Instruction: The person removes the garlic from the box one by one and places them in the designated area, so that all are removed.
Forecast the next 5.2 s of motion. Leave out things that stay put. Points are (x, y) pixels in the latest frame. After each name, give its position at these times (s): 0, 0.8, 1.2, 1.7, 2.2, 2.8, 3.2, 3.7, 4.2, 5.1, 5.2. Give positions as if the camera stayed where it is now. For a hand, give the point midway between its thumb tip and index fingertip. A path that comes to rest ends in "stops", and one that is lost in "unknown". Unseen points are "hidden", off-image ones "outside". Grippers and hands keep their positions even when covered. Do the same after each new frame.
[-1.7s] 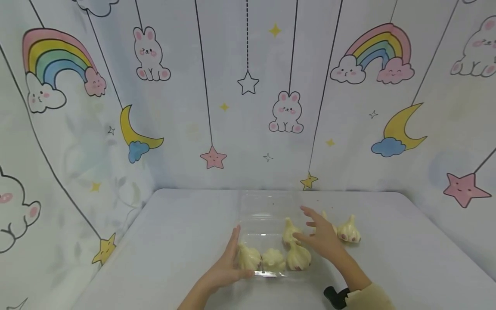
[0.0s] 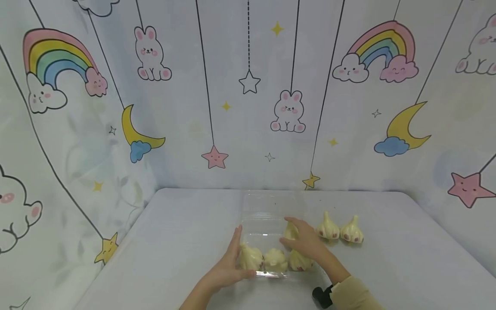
garlic bulb: (291, 232) (290, 229) (292, 226) (297, 221) (307, 220) (327, 221) (340, 220) (356, 216) (366, 218) (376, 223) (376, 225)
right hand: (284, 230) (287, 225) (289, 224) (295, 218) (306, 218) (327, 216) (340, 215) (358, 212) (368, 213) (377, 220) (377, 222)

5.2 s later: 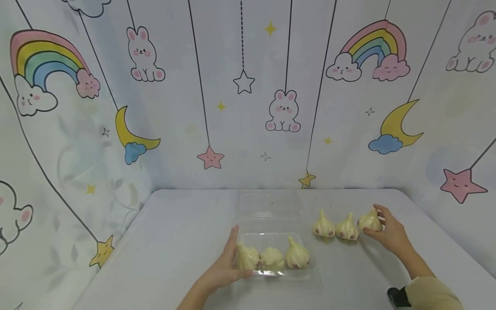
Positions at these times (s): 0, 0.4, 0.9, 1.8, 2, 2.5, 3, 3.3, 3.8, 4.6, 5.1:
right hand: (372, 219) (371, 224) (369, 225) (364, 217) (360, 217) (343, 218) (327, 219) (316, 219) (298, 224) (274, 233) (263, 237)

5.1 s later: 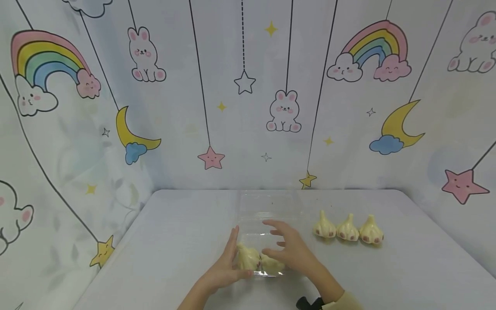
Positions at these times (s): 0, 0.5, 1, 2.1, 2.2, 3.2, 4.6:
right hand: (263, 237) (257, 239) (250, 243) (239, 256) (238, 256) (236, 257) (239, 254)

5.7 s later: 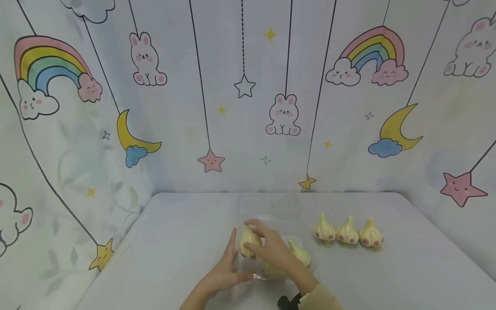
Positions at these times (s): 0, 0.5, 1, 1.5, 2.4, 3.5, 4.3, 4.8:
garlic bulb: (250, 244) (257, 236) (267, 232) (286, 231) (320, 230) (331, 237) (331, 248) (331, 252)
right hand: (244, 235) (252, 233) (264, 230) (282, 228) (320, 226) (332, 235) (329, 243) (328, 245)

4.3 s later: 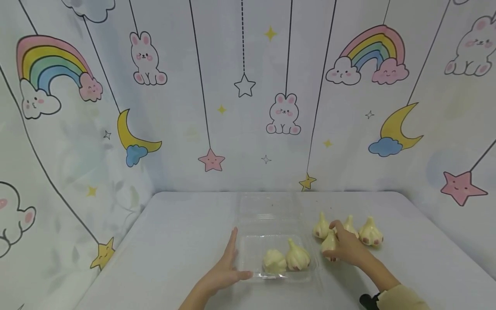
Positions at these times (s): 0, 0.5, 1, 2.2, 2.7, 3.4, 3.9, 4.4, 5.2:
right hand: (329, 242) (328, 244) (331, 240) (314, 233) (303, 237) (284, 242) (276, 248) (270, 254) (264, 263)

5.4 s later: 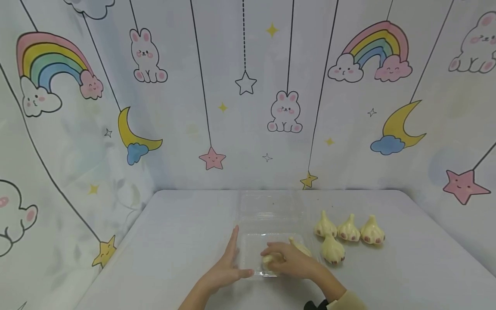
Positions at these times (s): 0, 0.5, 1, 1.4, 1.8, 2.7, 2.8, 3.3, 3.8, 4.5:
garlic bulb: (273, 259) (272, 256) (274, 251) (278, 245) (285, 239) (304, 233) (308, 232) (322, 231) (335, 233) (352, 237)
right hand: (266, 262) (266, 258) (270, 253) (276, 248) (283, 243) (302, 236) (306, 235) (321, 233) (335, 235) (352, 239)

